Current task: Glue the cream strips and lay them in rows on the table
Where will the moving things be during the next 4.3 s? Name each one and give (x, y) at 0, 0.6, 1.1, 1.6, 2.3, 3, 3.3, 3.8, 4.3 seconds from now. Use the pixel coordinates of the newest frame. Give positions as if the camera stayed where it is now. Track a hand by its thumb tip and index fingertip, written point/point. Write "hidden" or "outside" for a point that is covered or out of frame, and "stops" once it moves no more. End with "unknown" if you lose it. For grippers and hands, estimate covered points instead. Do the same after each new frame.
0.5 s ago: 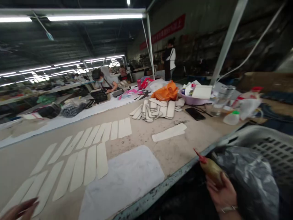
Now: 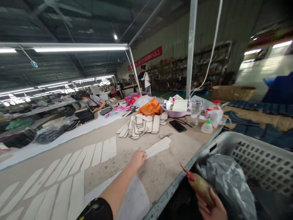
glue squeeze bottle with red nozzle: (201, 188) (198, 186) (186, 190) (147, 204) (165, 187) (149, 204) (151, 212) (178, 187) (159, 198)
cream strip: (157, 147) (157, 147) (143, 185) stops
left hand: (145, 157)/(146, 156) (145, 155)/(146, 156) (124, 211)/(126, 210) outside/(129, 212) outside/(130, 211) outside/(129, 214) stops
right hand: (207, 191)/(206, 191) (204, 188)/(203, 188) (191, 192)/(190, 186) (150, 209)/(155, 194) (166, 189)/(172, 181) (151, 206)/(156, 192) (152, 213)/(157, 199) (179, 188)/(186, 181) (161, 199)/(165, 188)

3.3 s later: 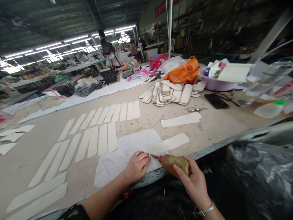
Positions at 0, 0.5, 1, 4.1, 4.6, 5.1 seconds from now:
glue squeeze bottle with red nozzle: (174, 165) (207, 157) (184, 158) hidden hidden (231, 166)
cream strip: (168, 145) (167, 144) (166, 145) (101, 164) (99, 163) hidden
left hand: (148, 162)/(153, 160) (148, 162)/(152, 160) (148, 161)/(152, 159) (71, 185)/(77, 185) (64, 183)/(70, 180) (150, 133)/(152, 132)
right hand: (176, 166)/(181, 158) (209, 158)/(217, 155) (187, 160)/(193, 154) unknown

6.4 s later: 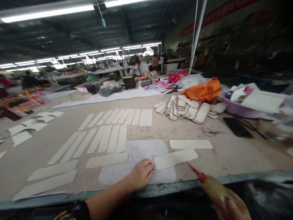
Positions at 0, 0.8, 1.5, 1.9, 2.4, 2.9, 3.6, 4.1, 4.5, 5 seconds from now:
glue squeeze bottle with red nozzle: (217, 193) (177, 175) (223, 178) (179, 174) (190, 177) (182, 184) (221, 183) (197, 179) (214, 183) (230, 181)
right hand: (219, 189)/(221, 182) (179, 177)/(187, 172) (225, 177)/(238, 182) (181, 175)/(188, 171) (194, 178)/(200, 174) (185, 185)/(191, 180) (225, 183)/(236, 185) (199, 180)/(206, 177) (217, 184)/(226, 182) (234, 182)/(243, 183)

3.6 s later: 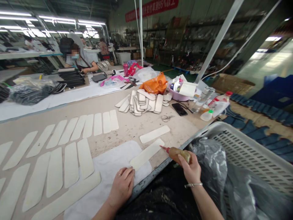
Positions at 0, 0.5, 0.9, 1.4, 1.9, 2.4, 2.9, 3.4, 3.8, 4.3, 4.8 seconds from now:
glue squeeze bottle with red nozzle: (179, 155) (166, 161) (175, 158) (182, 151) (183, 153) (189, 158) (190, 161) (190, 165) (194, 168) (200, 172) (191, 172)
cream strip: (147, 154) (149, 155) (150, 154) (151, 155) (152, 155) (149, 159) (83, 213) (98, 201) stops
cream strip: (155, 134) (155, 134) (155, 134) (155, 134) (155, 134) (155, 134) (155, 134) (155, 134) (155, 134) (154, 134) (153, 148)
left hand: (132, 177)/(136, 171) (132, 178)/(136, 172) (132, 177)/(136, 172) (135, 172)/(137, 173) (135, 171)/(137, 172) (130, 176)/(131, 178) outside outside (136, 148)/(137, 147) (143, 140)/(142, 143) (140, 164)/(142, 161)
right hand: (180, 155)/(185, 152) (167, 162)/(170, 156) (177, 159)/(181, 153) (184, 151)/(188, 148) (185, 152)/(189, 150) (190, 157)/(193, 153) unknown

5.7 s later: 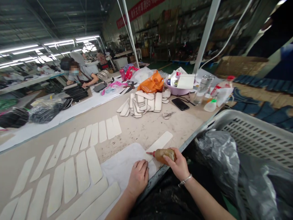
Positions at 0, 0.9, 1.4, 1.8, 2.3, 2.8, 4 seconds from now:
glue squeeze bottle with red nozzle: (164, 155) (172, 152) (167, 161) (181, 149) (170, 155) (179, 150) (190, 143)
right hand: (166, 156)/(169, 151) (174, 151)/(177, 147) (169, 161)/(172, 156) (182, 148)/(186, 145) (172, 156)/(175, 150) (181, 150)/(185, 146) (192, 143)/(195, 141)

